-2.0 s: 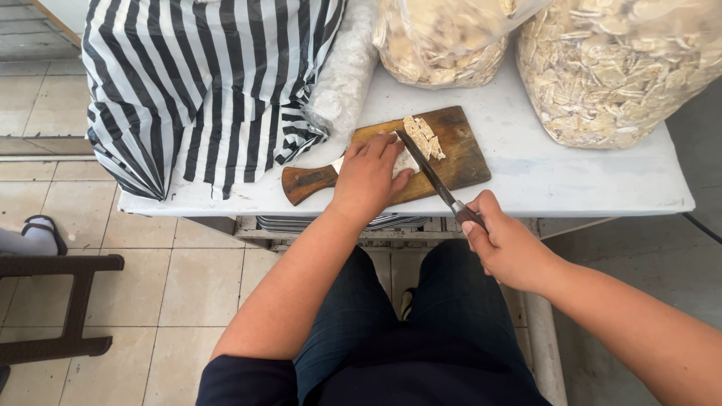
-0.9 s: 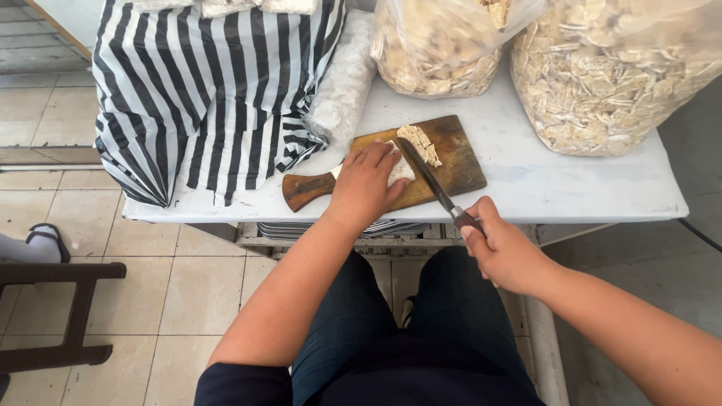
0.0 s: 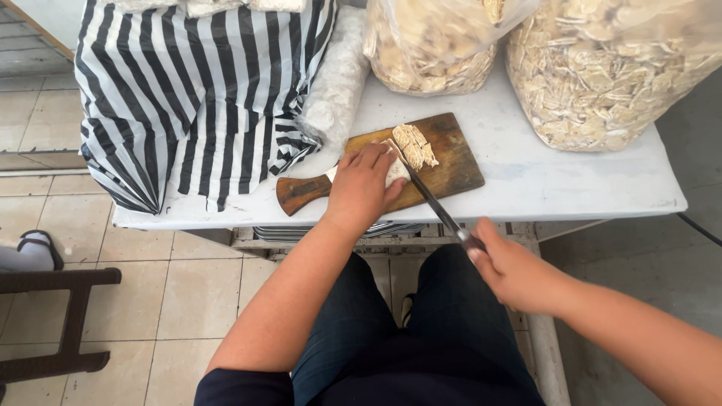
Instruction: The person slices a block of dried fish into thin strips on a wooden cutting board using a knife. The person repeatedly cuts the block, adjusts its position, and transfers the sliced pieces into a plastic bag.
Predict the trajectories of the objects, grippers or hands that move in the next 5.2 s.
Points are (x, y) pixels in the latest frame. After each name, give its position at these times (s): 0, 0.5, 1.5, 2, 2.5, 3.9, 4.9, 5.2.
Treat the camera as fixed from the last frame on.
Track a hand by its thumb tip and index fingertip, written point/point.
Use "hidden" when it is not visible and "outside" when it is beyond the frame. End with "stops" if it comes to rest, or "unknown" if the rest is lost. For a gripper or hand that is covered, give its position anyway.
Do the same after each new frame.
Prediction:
knife with dark wooden handle: (449, 221) (443, 200) (454, 227) (442, 200) (427, 194) (427, 193) (437, 196) (434, 201)
right hand: (465, 249)/(475, 244) (465, 235)/(470, 228) (469, 257)/(478, 252) (462, 234)/(466, 226) (442, 220)/(449, 214) (441, 220)/(449, 214) (458, 229)/(462, 221) (449, 230)/(456, 222)

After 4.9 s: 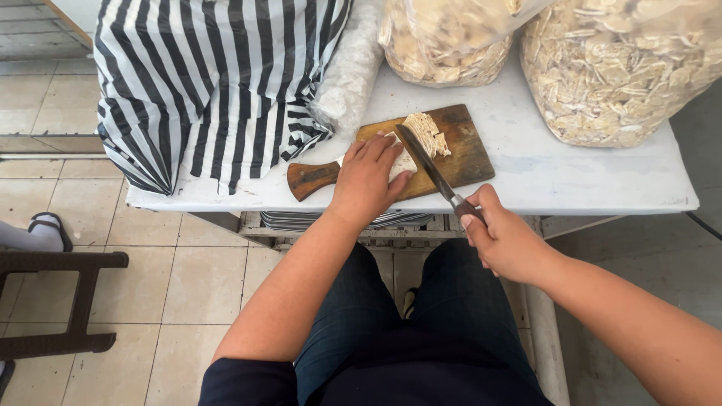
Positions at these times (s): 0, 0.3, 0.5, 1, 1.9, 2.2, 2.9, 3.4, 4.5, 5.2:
knife with dark wooden handle: (443, 187) (440, 192) (424, 177) (451, 209) (422, 178) (454, 214) (441, 196) (431, 191) stops
right hand: (463, 221)/(468, 213) (455, 221)/(461, 214) (438, 204)/(446, 196) (468, 239)/(476, 234) (438, 205)/(445, 198) (470, 241)/(477, 234) (461, 228)/(467, 221) (443, 214)/(453, 208) (445, 216)/(452, 210) (453, 221)/(457, 214)

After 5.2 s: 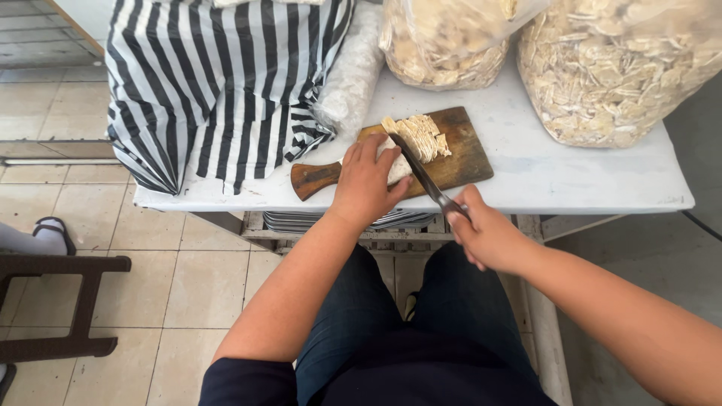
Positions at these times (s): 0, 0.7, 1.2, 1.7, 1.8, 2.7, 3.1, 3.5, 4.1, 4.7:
knife with dark wooden handle: (433, 191) (453, 191) (458, 194) (456, 195) (457, 195) (461, 188) (463, 185) (454, 190) stops
white block of dried fish: (378, 161) (384, 171) (384, 171) (384, 171) (384, 171) (390, 158) (392, 154) stops
left hand: (405, 179)/(397, 150) (399, 124)/(401, 115) (394, 111)/(396, 111) (439, 114)/(438, 97) (426, 141)/(415, 104) (408, 177)/(396, 122) (407, 159)/(422, 120) (407, 172)/(389, 125) (415, 176)/(401, 132) (414, 169)/(411, 143)
right hand: (452, 218)/(457, 212) (474, 215)/(472, 213) (479, 225)/(478, 218) (478, 224)/(475, 218) (478, 223)/(476, 218) (482, 217)/(481, 209) (475, 228)/(480, 206) (475, 221)/(474, 210) stops

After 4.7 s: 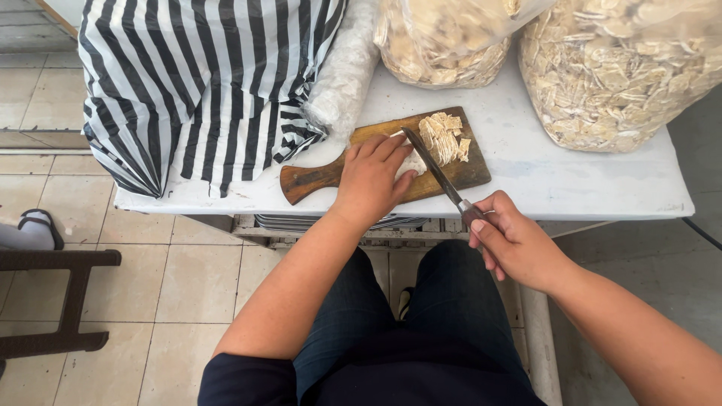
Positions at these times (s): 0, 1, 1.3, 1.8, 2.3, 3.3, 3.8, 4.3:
knife with dark wooden handle: (451, 192) (445, 194) (461, 213) (459, 197) (442, 188) (449, 195) (466, 220) (451, 195)
right hand: (476, 224)/(473, 216) (459, 218)/(466, 217) (479, 240)/(483, 239) (481, 230)/(482, 227) (460, 214)/(464, 211) (471, 225)/(472, 221) (487, 248)/(490, 247) (473, 230)/(474, 225)

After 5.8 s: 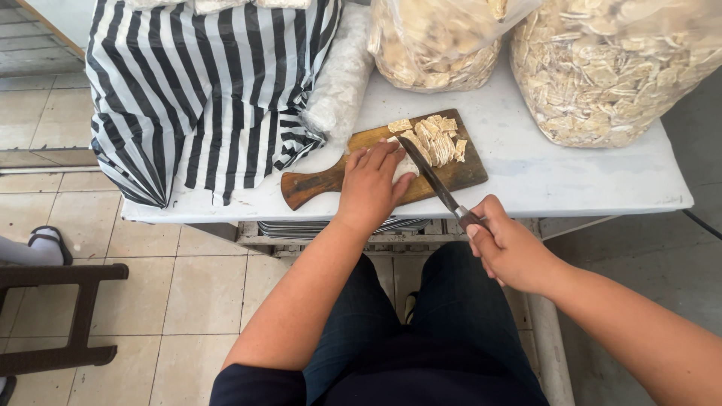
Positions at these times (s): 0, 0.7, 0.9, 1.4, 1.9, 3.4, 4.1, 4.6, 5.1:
knife with dark wooden handle: (447, 198) (427, 183) (452, 210) (447, 193) (435, 192) (426, 184) (450, 200) (429, 187) (463, 226)
right hand: (470, 231)/(473, 226) (447, 212)/(453, 207) (470, 237)/(477, 234) (468, 224)/(470, 220) (453, 218)/(458, 215) (443, 209)/(449, 205) (471, 228)/(473, 225) (446, 213)/(453, 210) (482, 252)/(487, 250)

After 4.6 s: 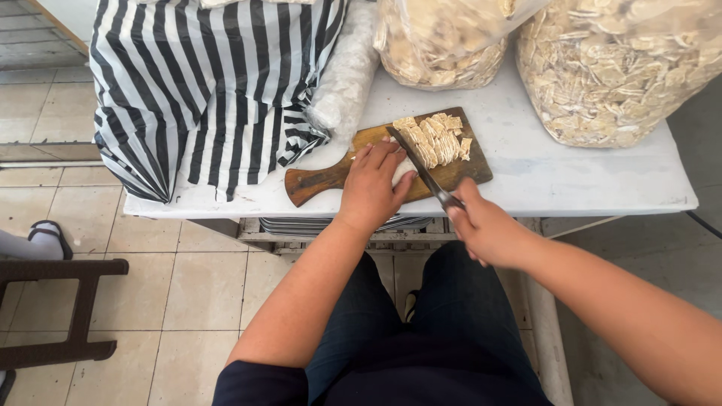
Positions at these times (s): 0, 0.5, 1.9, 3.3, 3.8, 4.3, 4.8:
knife with dark wooden handle: (433, 186) (467, 226) (453, 211) (453, 212) (443, 200) stops
right hand: (450, 213)/(456, 209) (485, 252)/(491, 251) (474, 237)/(478, 233) (472, 237)/(476, 235) (465, 230)/(468, 224) (452, 219)/(459, 215) (465, 227)/(469, 223)

